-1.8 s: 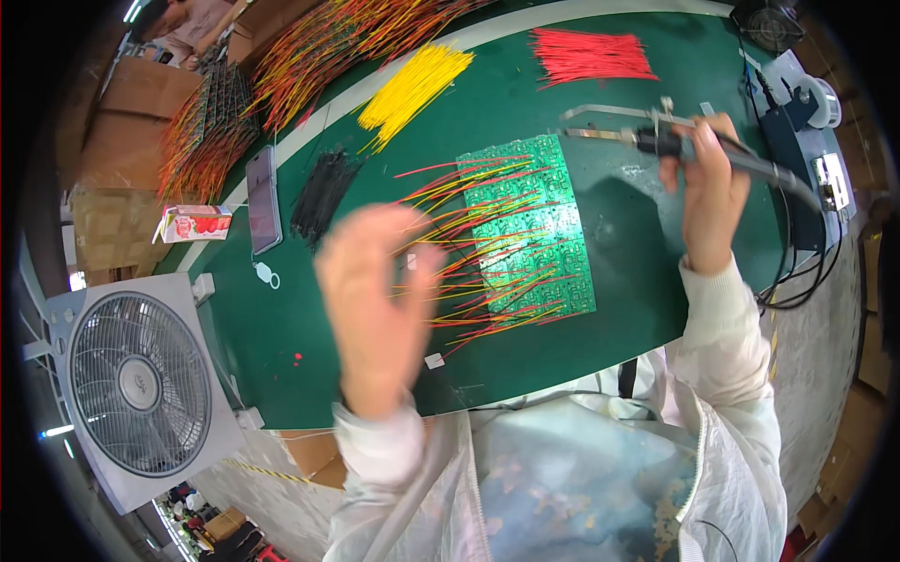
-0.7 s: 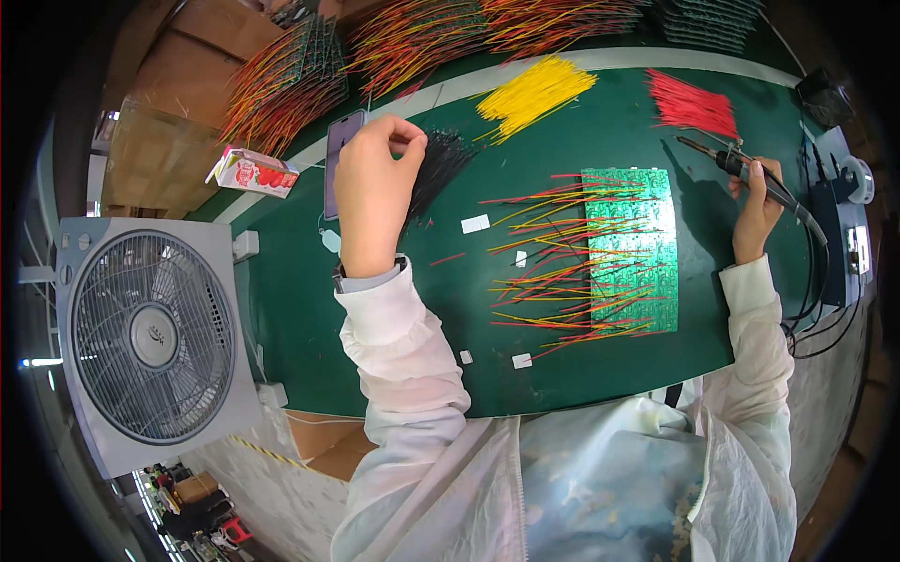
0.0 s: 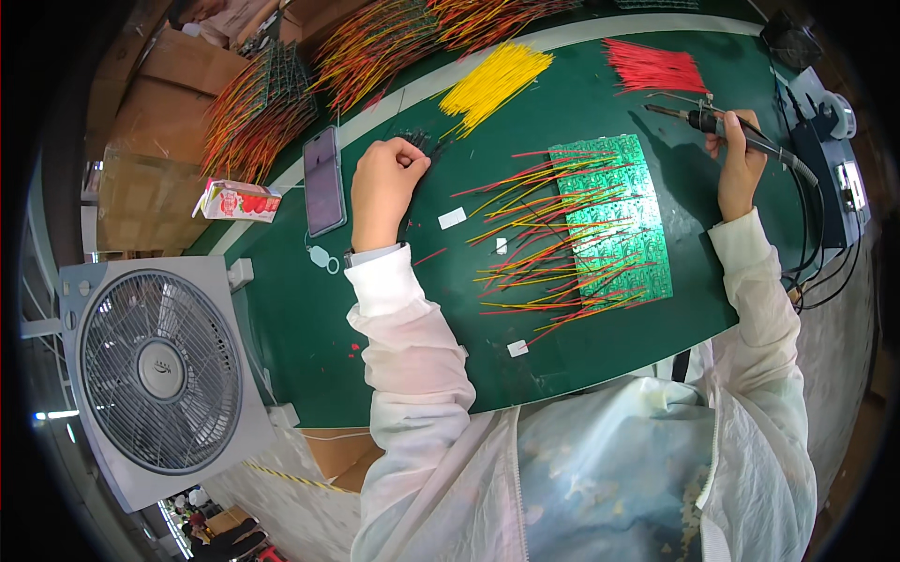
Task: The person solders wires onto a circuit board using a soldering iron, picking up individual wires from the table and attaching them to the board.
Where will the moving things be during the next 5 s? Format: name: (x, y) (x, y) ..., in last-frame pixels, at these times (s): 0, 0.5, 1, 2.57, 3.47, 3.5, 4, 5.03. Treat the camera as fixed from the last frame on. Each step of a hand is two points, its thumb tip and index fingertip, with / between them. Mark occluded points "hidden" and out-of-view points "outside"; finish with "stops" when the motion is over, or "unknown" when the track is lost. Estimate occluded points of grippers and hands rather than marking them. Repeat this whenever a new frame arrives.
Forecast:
soldering iron with solder feed tube: (712, 124) (712, 125) (714, 129) (713, 181) (708, 180) (708, 179) (706, 177) (707, 184)
thin black wire: hidden (407, 158) (453, 103) (608, 167) (614, 169) (614, 168) (613, 169) hidden
left hand: (424, 164)/(413, 159) (412, 161)/(405, 161) (443, 103)/(456, 92) (607, 167)/(609, 161) stops
right hand: (727, 112)/(715, 119) (728, 112)/(716, 118) (726, 115)/(717, 126) (749, 177)/(731, 166) (735, 175)/(726, 169) (733, 173)/(725, 169) (733, 172)/(729, 174) (736, 184)/(733, 175)

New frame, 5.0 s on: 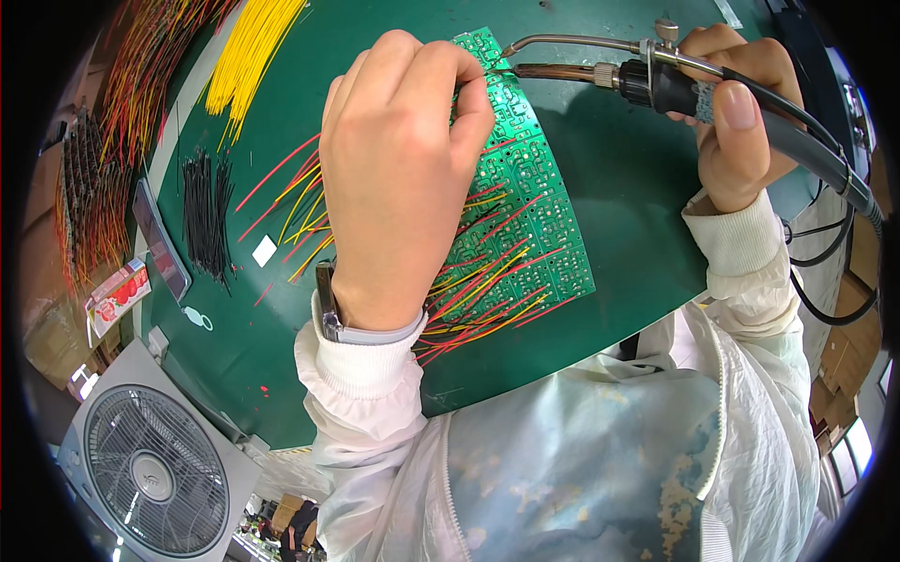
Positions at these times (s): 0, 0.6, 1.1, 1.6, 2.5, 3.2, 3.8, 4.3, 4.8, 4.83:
soldering iron with solder feed tube: (667, 89) (667, 88) (693, 75) (699, 64) (704, 65) (701, 134) (683, 146) (678, 150) (673, 158) (674, 158)
thin black wire: hidden (493, 72) (469, 77) (445, 83) stops
thin black wire: hidden hidden hidden hidden (143, 207) (516, 136) (525, 132) stops
right hand: (733, 100)/(716, 71) (735, 100)/(716, 66) (758, 86)/(733, 59) (751, 56)/(730, 55) (759, 59)/(733, 58) (762, 139)/(735, 115) (744, 154)/(716, 125) (735, 162)/(711, 131) (724, 176)/(708, 141) (724, 176)/(709, 140)

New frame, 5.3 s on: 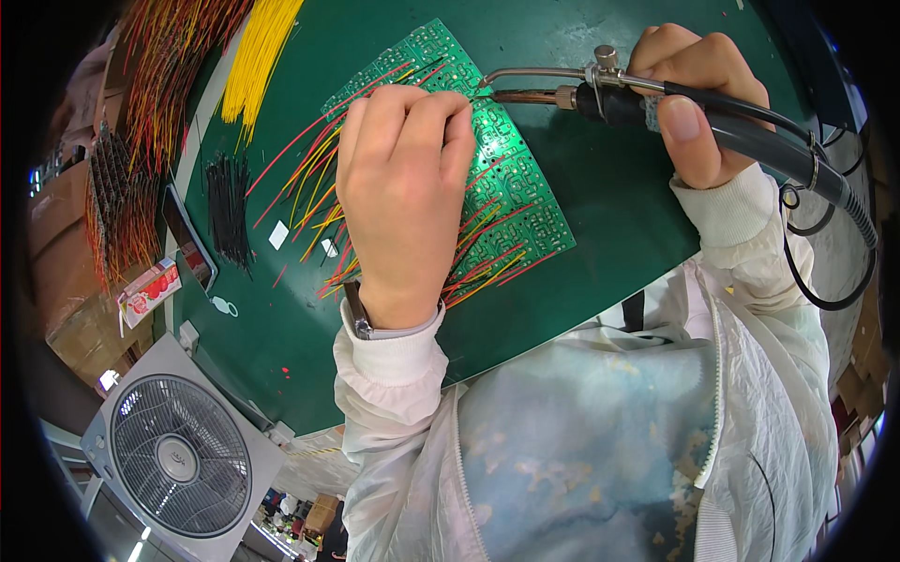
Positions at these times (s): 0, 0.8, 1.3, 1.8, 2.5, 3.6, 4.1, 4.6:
soldering iron with solder feed tube: (620, 105) (655, 80) (646, 66) (639, 67) (640, 68) (671, 153) (660, 156) (654, 155)
thin black wire: (477, 98) (477, 98) (440, 108) stops
thin black wire: hidden hidden hidden hidden (207, 259) (499, 145) stops
left hand: (457, 117)/(453, 108) (457, 115)/(453, 109) (227, 162)/(216, 154) (231, 193)/(228, 194) (179, 241)/(181, 232) (478, 163)/(474, 158) (474, 158)/(473, 148) (470, 158)/(471, 147)
right hand: (671, 117)/(663, 78) (713, 95)/(703, 63) (701, 68)/(690, 56) (686, 65)/(680, 54) (681, 77)/(683, 65) (728, 169)/(716, 129) (718, 175)/(705, 132) (712, 173)/(696, 125)

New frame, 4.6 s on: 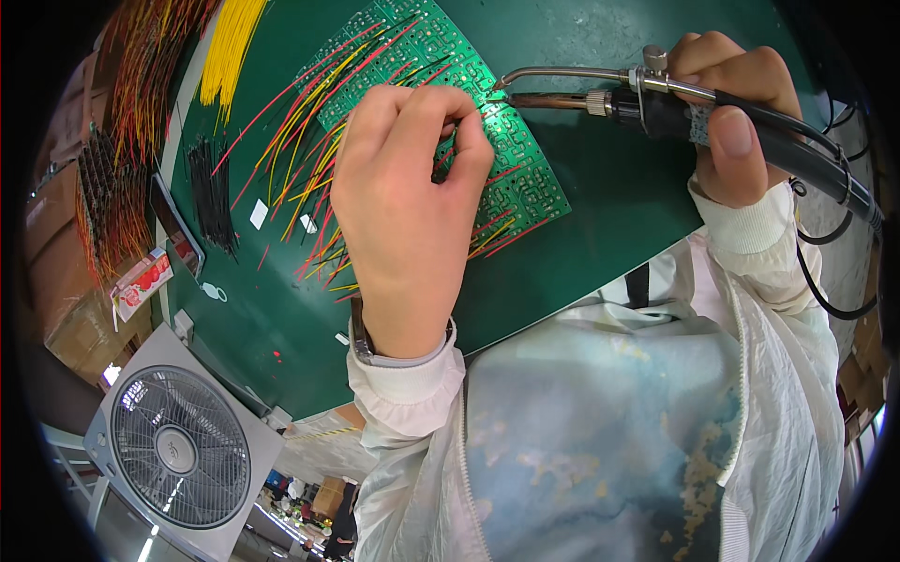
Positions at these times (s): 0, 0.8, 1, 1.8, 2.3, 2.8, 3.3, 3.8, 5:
soldering iron with solder feed tube: (660, 114) (662, 108) (661, 108) (661, 111) (664, 112) (657, 118) (653, 120) (668, 116) (687, 100)
right hand: (725, 134)/(704, 84) (736, 137)/(710, 85) (728, 134)/(707, 85) (731, 138)/(706, 86) (731, 138)/(713, 88) (720, 144)/(707, 92) (714, 145)/(703, 94) (730, 143)/(716, 92) (740, 116)/(723, 89)

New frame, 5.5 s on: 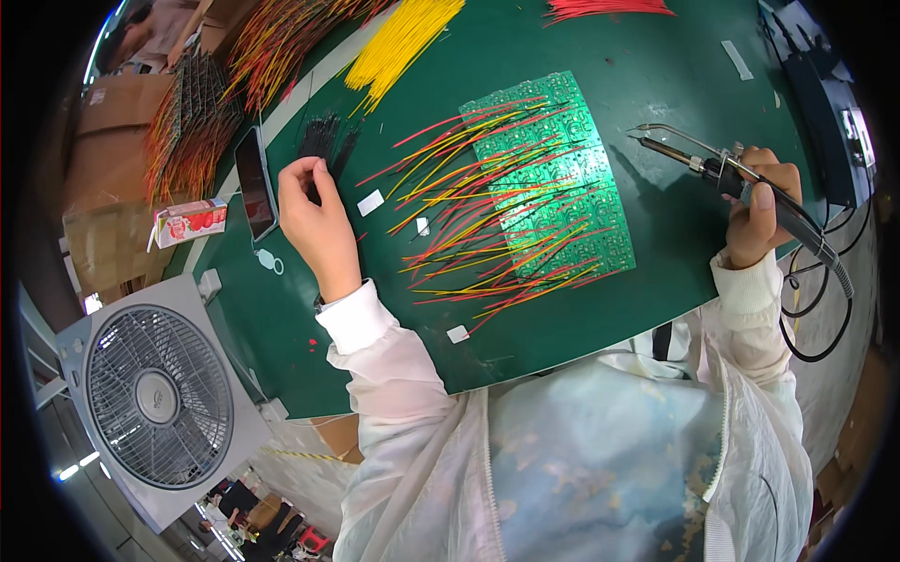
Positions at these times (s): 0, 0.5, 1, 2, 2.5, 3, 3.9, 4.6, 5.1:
soldering iron with solder feed tube: (730, 178) (736, 175) (728, 208) (713, 256) (706, 255) (705, 256) (704, 253) (704, 256) (712, 254)
thin black wire: (318, 159) (304, 163) (569, 229) (601, 219) (600, 219) (600, 220) (601, 219) (600, 219) hidden
left hand: (321, 163)/(319, 163) (303, 166)/(302, 166) (557, 241)/(556, 233) (577, 231)/(583, 223) (577, 233)/(583, 225) (578, 233)/(584, 225) (578, 226)/(586, 223) (576, 225)/(584, 221) unknown
right hand: (758, 188)/(748, 175) (766, 180)/(755, 172) (757, 219)/(747, 203) (741, 267)/(739, 243) (734, 269)/(730, 244) (734, 271)/(730, 247) (731, 279)/(729, 242) (732, 293)/(729, 247) (744, 291)/(737, 243)

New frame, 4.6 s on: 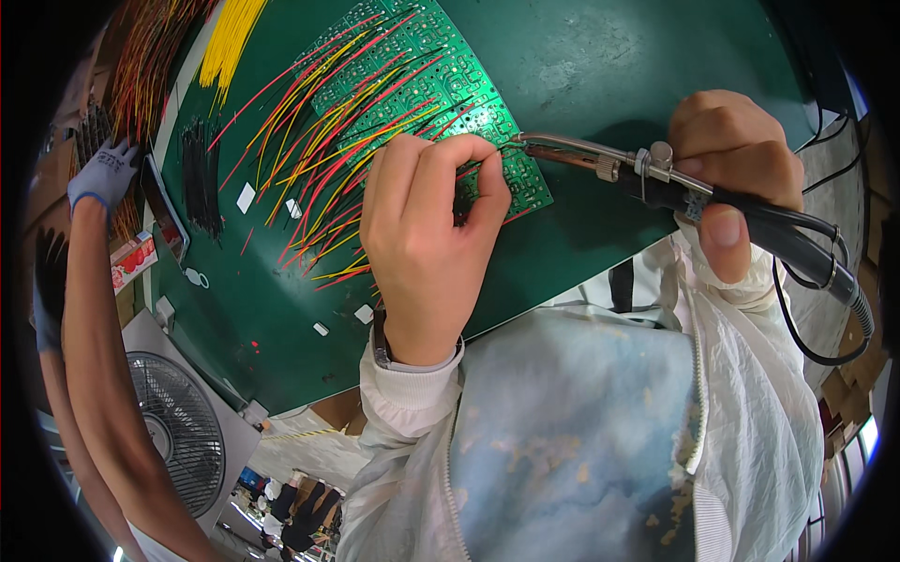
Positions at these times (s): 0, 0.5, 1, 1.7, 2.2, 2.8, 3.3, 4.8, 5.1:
soldering iron with solder feed tube: (661, 188) (674, 183) (688, 165) (685, 139) (683, 108) (684, 107) (688, 135) (668, 193) (664, 185)
right hand: (711, 253)/(703, 170) (732, 250)/(716, 164) (735, 197)/(728, 148) (734, 167)/(726, 123) (735, 139)/(723, 105) (733, 136)/(725, 108) (742, 167)/(728, 123) (734, 247)/(711, 170) (730, 250)/(705, 164)

